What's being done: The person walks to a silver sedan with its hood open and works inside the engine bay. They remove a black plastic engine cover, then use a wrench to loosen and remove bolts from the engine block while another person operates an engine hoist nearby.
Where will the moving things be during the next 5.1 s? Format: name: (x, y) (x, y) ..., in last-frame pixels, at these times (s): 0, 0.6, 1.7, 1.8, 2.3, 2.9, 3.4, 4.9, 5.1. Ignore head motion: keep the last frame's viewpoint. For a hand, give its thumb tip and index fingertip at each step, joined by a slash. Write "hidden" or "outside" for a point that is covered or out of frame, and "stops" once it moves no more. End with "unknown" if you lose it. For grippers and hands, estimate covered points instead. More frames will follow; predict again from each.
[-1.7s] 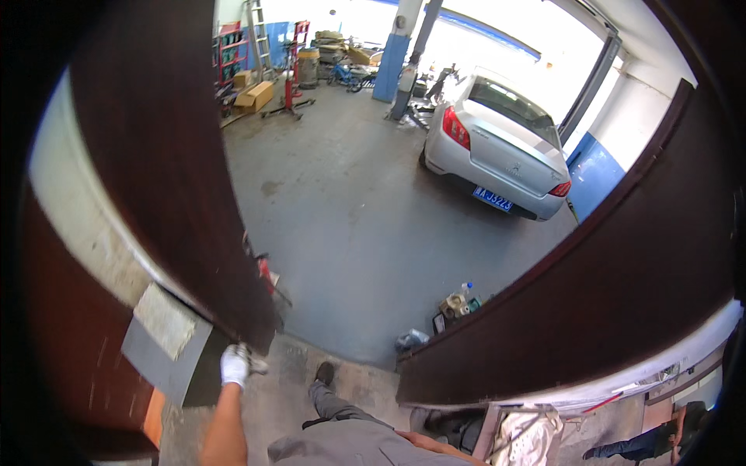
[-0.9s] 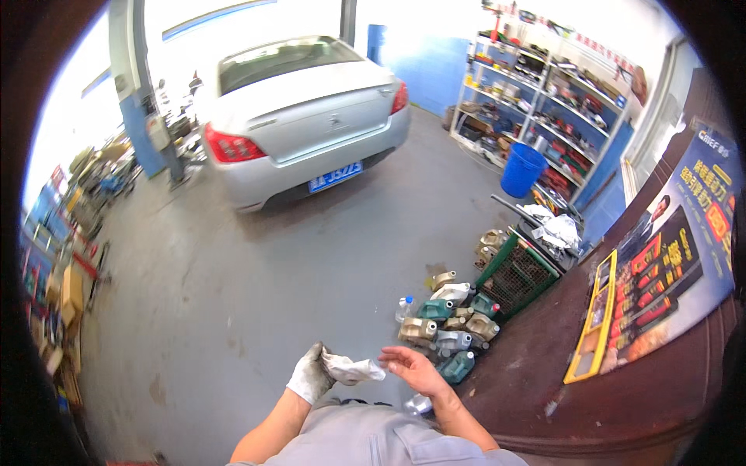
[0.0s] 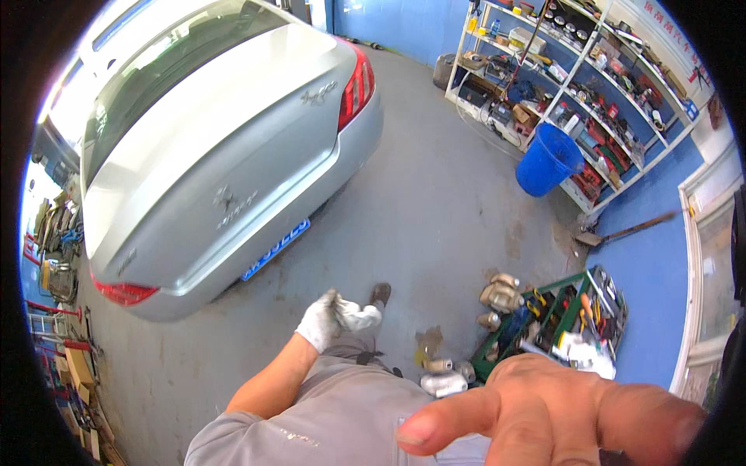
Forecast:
white work glove: (358, 316) (450, 61) (406, 18) (398, 18) (370, 8) outside (310, 1) hidden hidden
left hand: (334, 291)/(343, 299) (428, 45)/(436, 46) (404, 16)/(402, 19) (396, 18)/(393, 21) (371, 7)/(369, 8) outside outside (256, 5)/(255, 6) (250, 6)/(249, 6)
right hand: outside/(638, 455) (485, 62)/(483, 56) (407, 18)/(405, 17) (401, 16)/(397, 16) (374, 10)/(373, 11) outside (308, 4)/(308, 5) (251, 6)/(249, 8) (247, 2)/(244, 3)

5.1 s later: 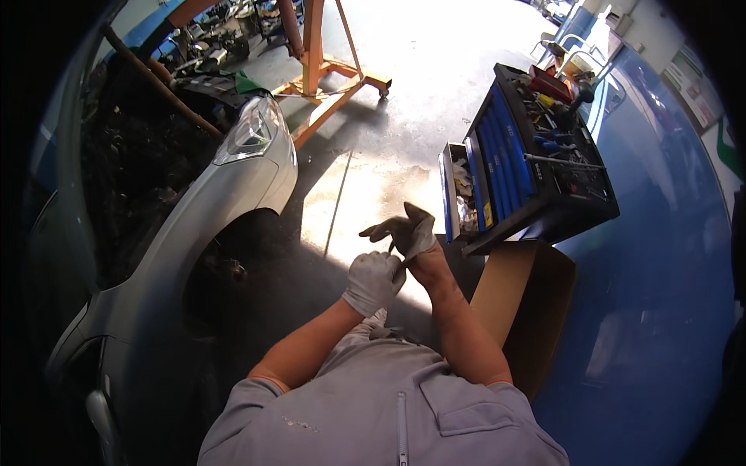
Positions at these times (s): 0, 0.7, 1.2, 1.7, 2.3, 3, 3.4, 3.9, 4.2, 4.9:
left hand: (400, 269)/(391, 271) (340, 115)/(331, 118) (273, 75)/(275, 77) (285, 48)/(278, 50) (259, 57)/(258, 64) (237, 59)/(236, 64) (238, 56)/(236, 60) (231, 58)/(224, 59) (252, 50)/(250, 55) (258, 37)/(253, 41)
right hand: (422, 222)/(398, 205) (330, 66)/(311, 67) (287, 38)/(271, 45) (266, 32)/(254, 44) (231, 54)/(222, 55) (228, 78)/(215, 82) (221, 73)/(214, 74) (225, 31)/(212, 38) (232, 18)/(217, 26) (231, 22)/(220, 27)

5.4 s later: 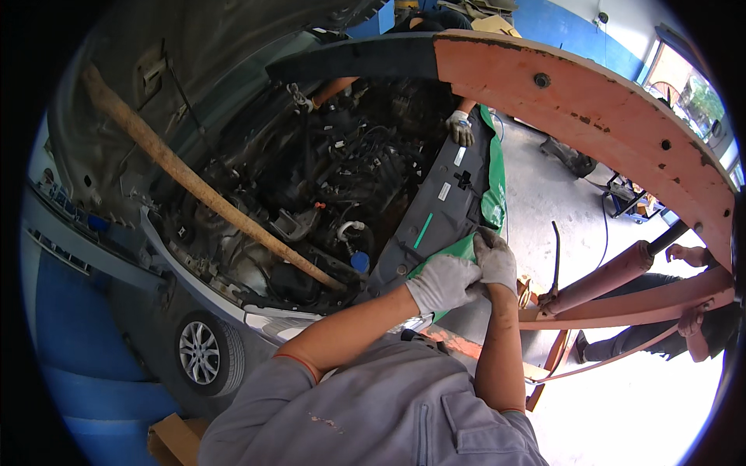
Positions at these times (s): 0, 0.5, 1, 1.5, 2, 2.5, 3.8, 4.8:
left hand: (480, 289)/(472, 279) (475, 275)/(469, 266) (460, 297)/(453, 296) (466, 308)/(455, 303) (467, 323)/(465, 323) (421, 319)/(420, 320) (448, 402)/(443, 399) (432, 416)/(431, 406)
right hand: (476, 236)/(485, 227) (462, 254)/(472, 248) (453, 274)/(475, 245) (445, 289)/(450, 277) (469, 304)/(474, 309) (494, 354)/(495, 369) outside outside

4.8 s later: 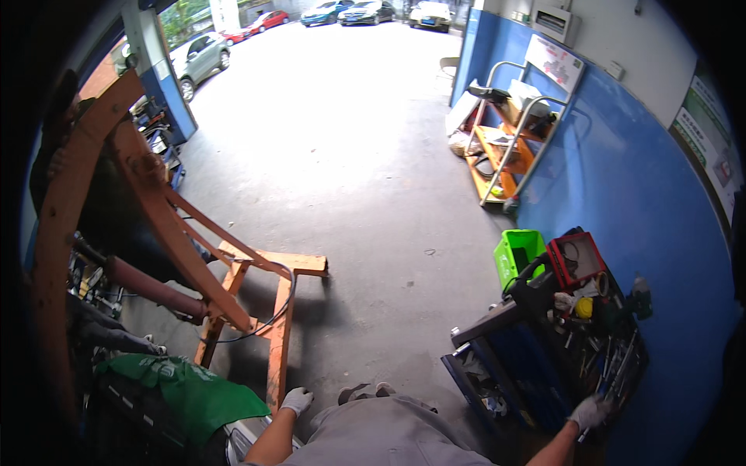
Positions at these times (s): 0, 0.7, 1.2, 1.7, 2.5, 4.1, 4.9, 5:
chrome metal bar: hidden hidden hidden (143, 150) (143, 150) (132, 144) (140, 232) (137, 240)
left hand: (311, 395)/(306, 395) (273, 389)/(269, 395) (307, 262)/(305, 270) (301, 193)/(299, 202) (237, 173)/(239, 180) (219, 151)/(220, 153) (182, 193)/(187, 194) (175, 204)/(179, 204)
right hand: (604, 394)/(612, 397) (490, 288)/(494, 284) (410, 176)/(410, 179) (399, 164)/(402, 169) (258, 111)/(259, 114) (128, 160)/(126, 160) (139, 212)/(139, 213) (134, 220)/(134, 222)

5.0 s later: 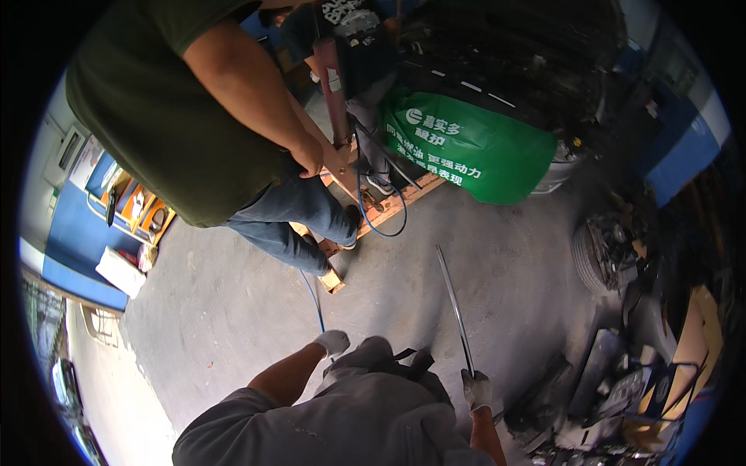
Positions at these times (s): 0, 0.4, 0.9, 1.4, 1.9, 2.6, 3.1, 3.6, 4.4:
chrome metal bar: (456, 315) (451, 244) (419, 146) (420, 125) (455, 121) (445, 122) (474, 152) (390, 124) (371, 133)
black metal pipe handle: (401, 171) (401, 171) (383, 155) (377, 130) (384, 100) (451, 100) (432, 223) (476, 341) (504, 295)
left hand: (346, 344)/(342, 345) (409, 226)/(401, 228) (414, 175)/(420, 180) (405, 147)/(412, 153) (397, 106)/(406, 109) (461, 119)/(467, 124) (460, 257)/(462, 271) (497, 339)/(504, 351) (535, 291)/(541, 299)
right hand: (464, 374)/(468, 379) (480, 298)/(478, 298) (462, 179)/(462, 180) (472, 157)/(470, 157) (503, 153)/(505, 154) (489, 145)/(489, 148) (508, 167)/(516, 176) (422, 133)/(430, 139) (367, 132)/(372, 136)

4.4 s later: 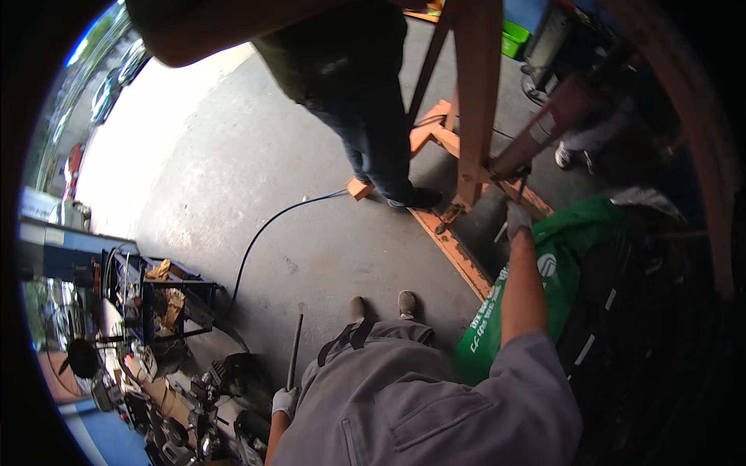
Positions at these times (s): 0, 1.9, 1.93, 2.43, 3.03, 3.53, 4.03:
left hand: (296, 388)/(292, 392) (182, 272)/(179, 261) (190, 272)/(188, 261) (255, 291)/(257, 286) outside outside outside
right hand: (510, 200)/(506, 208) (272, 357)/(289, 355) (277, 366)/(294, 367) (278, 423)/(280, 420) outside outside outside

